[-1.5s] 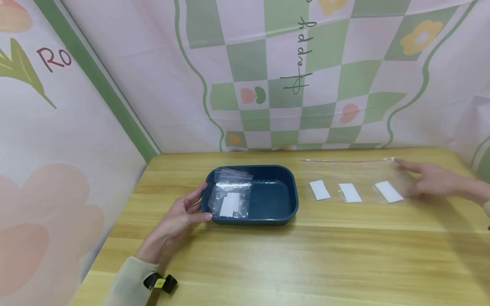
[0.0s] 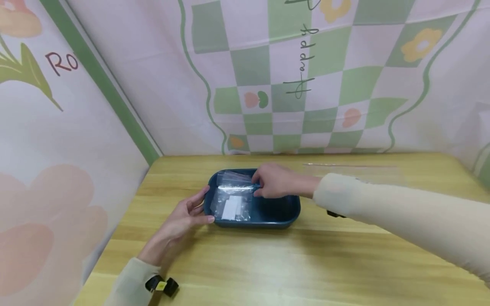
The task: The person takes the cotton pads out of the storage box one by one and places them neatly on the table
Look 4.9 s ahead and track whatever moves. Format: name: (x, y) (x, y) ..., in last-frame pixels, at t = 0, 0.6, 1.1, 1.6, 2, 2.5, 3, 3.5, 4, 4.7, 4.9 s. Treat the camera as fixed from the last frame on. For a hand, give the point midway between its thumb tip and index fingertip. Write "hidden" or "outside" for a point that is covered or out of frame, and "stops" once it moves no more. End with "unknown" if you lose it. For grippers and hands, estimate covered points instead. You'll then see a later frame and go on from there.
clear zip bag with white cotton pad: (234, 197) (234, 197) (233, 197) (237, 198) (237, 198) (233, 198) (233, 198) (241, 188) (277, 172) (337, 211) (339, 225)
right hand: (264, 188) (260, 202) (259, 198) (258, 187) (255, 192) (251, 191) (246, 189) (255, 172) (295, 154) (358, 190) (361, 206)

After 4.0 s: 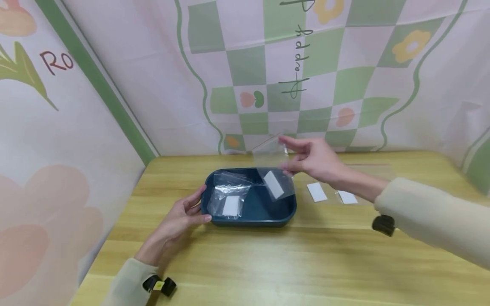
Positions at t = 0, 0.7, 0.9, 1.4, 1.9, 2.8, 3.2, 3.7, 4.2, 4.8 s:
clear zip bag with white cotton pad: (273, 170) (331, 208) (333, 222) (332, 235) (332, 237) stops
right hand: (291, 152) (352, 188) (355, 203) (353, 217) (350, 221) (351, 221) (322, 196) (273, 188) (261, 193) (254, 195)

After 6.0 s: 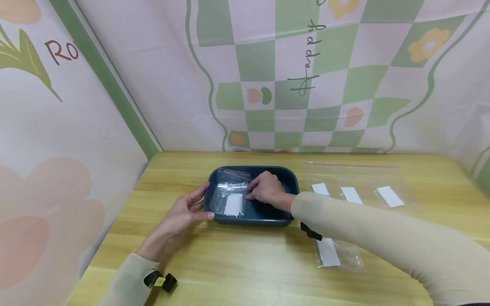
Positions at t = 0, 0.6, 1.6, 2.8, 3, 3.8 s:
clear zip bag with white cotton pad: (233, 194) (233, 194) (238, 197) (239, 195) (238, 193) (246, 186)
right hand: (256, 194) (253, 194) (259, 197) (254, 192) (255, 190) (262, 177)

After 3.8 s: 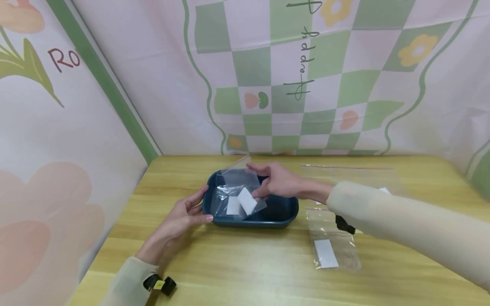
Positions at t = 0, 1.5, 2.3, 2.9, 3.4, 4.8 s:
clear zip bag with white cotton pad: (243, 188) (361, 219) (375, 241) (375, 243) (375, 242) (372, 251)
right hand: (260, 179) (381, 208) (394, 229) (392, 234) (392, 235) (312, 179)

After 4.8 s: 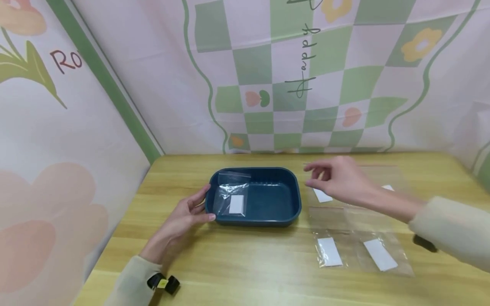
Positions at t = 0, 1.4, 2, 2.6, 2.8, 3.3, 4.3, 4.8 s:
right hand: (314, 177) (257, 193) (254, 193) (254, 194) (254, 194) (251, 189) (248, 188) (252, 181)

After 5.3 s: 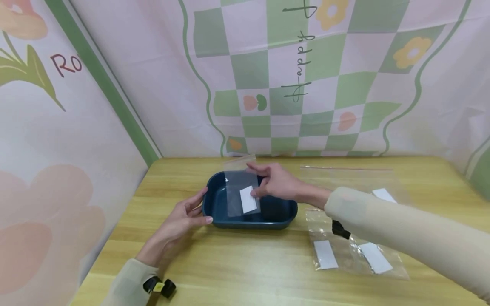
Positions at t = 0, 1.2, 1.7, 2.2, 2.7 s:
clear zip bag with white cotton pad: (242, 186) (336, 200) (393, 223) (416, 242) (424, 246)
right hand: (258, 178) (361, 188) (418, 211) (438, 229) (434, 233)

